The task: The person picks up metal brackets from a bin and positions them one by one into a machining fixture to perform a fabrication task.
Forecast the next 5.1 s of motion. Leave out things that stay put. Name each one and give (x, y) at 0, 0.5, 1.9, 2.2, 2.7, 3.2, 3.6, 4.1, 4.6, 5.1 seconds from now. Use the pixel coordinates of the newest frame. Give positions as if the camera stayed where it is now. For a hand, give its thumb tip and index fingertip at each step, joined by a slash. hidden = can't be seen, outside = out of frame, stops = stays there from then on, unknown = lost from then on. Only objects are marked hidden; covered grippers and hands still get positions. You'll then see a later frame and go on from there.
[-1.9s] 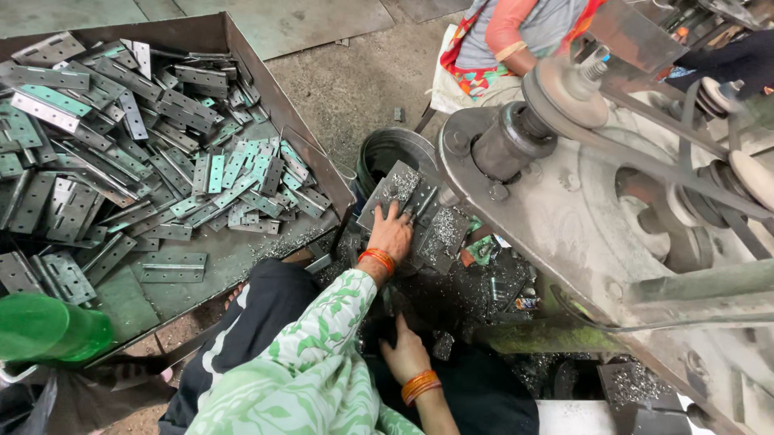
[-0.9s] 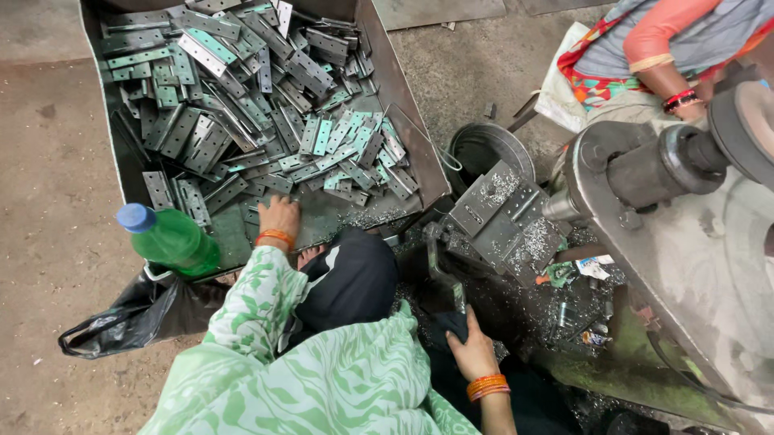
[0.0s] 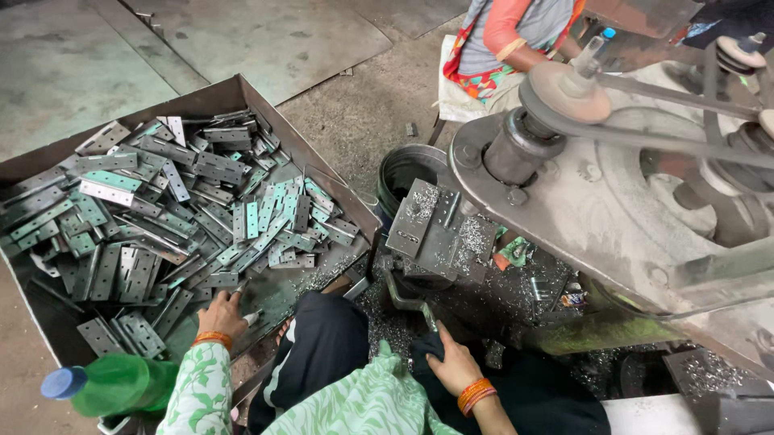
bent metal lever with cloth-wrapped grip: (428, 319) (430, 325) (429, 314) (435, 311) (423, 335) (426, 327) (428, 328) (424, 337) (423, 338) (426, 322)
steel hinge with holes: (230, 312) (258, 314) (439, 242) (446, 245) (445, 231) (442, 227) (445, 222) (446, 211) (447, 211) (441, 226)
left hand: (243, 320)/(238, 292) (260, 309)/(242, 278) (402, 278)/(414, 253) (414, 277)/(426, 257) (425, 262)/(429, 246) (427, 252)/(431, 239) (434, 249)/(432, 241) (435, 252)/(434, 245) (436, 247)/(437, 235) (426, 265)/(425, 255)
right hand: (428, 358)/(441, 319) (428, 366)/(444, 327) (421, 356)/(438, 317) (429, 349)/(446, 315) (416, 380)/(437, 339) (423, 371)/(441, 333) (421, 373)/(442, 330) (412, 376)/(434, 336) (409, 377)/(430, 336) (420, 362)/(441, 326)

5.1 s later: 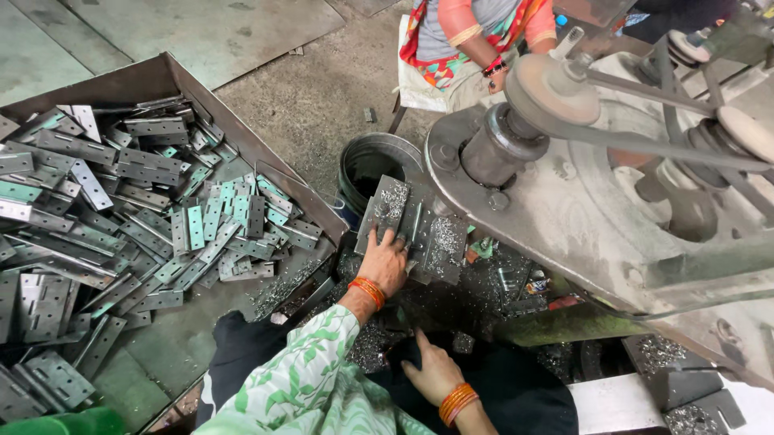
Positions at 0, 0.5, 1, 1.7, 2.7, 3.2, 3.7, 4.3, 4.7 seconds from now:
bent metal lever with cloth-wrapped grip: (406, 324) (406, 325) (412, 320) (426, 323) stops
steel hinge with holes: (416, 225) (411, 241) (431, 253) stops
left hand: (402, 265)/(400, 253) (393, 288)/(395, 260) (391, 285)/(398, 269) (379, 302)/(387, 279) (361, 313)/(365, 292) (361, 305)/(365, 283) (390, 311)/(397, 285) (386, 294)/(393, 271) (388, 280)/(390, 266)
right hand: (404, 365)/(421, 324) (403, 366)/(419, 325) (410, 360)/(425, 320) outside outside outside outside outside (429, 427)/(429, 423)

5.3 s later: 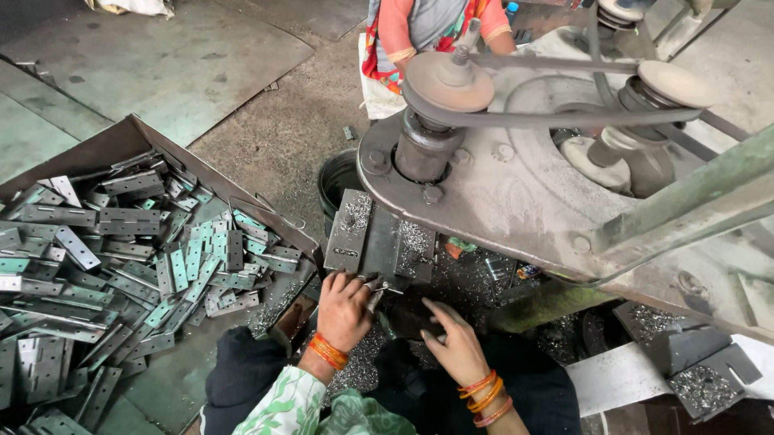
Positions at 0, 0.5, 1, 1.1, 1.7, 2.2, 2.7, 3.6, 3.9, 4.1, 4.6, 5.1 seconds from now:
bent metal lever with cloth-wrapped grip: (388, 331) (388, 331) (388, 331) (388, 331) (388, 331) (388, 331) (394, 350) (379, 353) (378, 351) (380, 358) (380, 352) (379, 346)
steel hinge with holes: (389, 292) (391, 302) (422, 257) (415, 251) (426, 260) (373, 255) (378, 251) (373, 232) (376, 233) (377, 231) (375, 232) (374, 226)
left hand: (370, 300)/(372, 281) (375, 297)/(380, 286) (370, 287)/(368, 268) (368, 286)/(368, 267) (365, 277)/(363, 258) (361, 286)/(360, 269) (369, 286)/(369, 275) (367, 266)/(367, 253) (369, 256)/(369, 246) (366, 259)/(366, 248) (368, 269)/(366, 258) (370, 260)/(366, 247)
right hand: (423, 334)/(425, 298) (409, 325)/(410, 297) (436, 269)/(437, 250) (432, 265)/(433, 246) (445, 280)/(444, 256) (383, 291)/(380, 259) (402, 404)/(423, 363) (397, 421)/(411, 375) (396, 413)/(413, 370) (392, 423)/(410, 382) (398, 409)/(413, 365) (397, 401)/(410, 357)

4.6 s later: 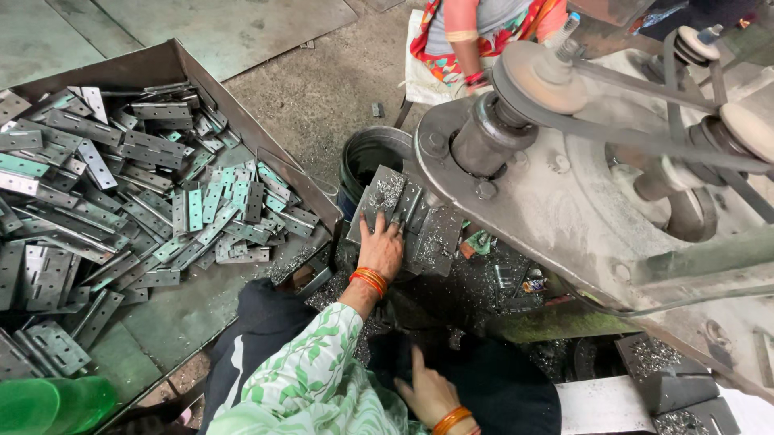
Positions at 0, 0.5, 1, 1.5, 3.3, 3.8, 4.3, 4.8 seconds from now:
bent metal lever with cloth-wrapped grip: (394, 326) (400, 320) (394, 328) (400, 311) hidden hidden hidden (407, 306)
bunch of steel hinges: (219, 201) (219, 201) (219, 201) (219, 201) (226, 190) (236, 189) (234, 232) (227, 244)
left hand: (397, 244)/(396, 233) (401, 236)/(399, 222) (400, 233)/(401, 216) (241, 265)/(237, 256) (238, 185)/(226, 172) (257, 177)/(246, 166) (248, 220)/(239, 204) (225, 256)/(209, 242)
right hand: (399, 383)/(420, 345) (402, 376)/(420, 337) (391, 384)/(414, 350) (416, 369)/(428, 327) unknown

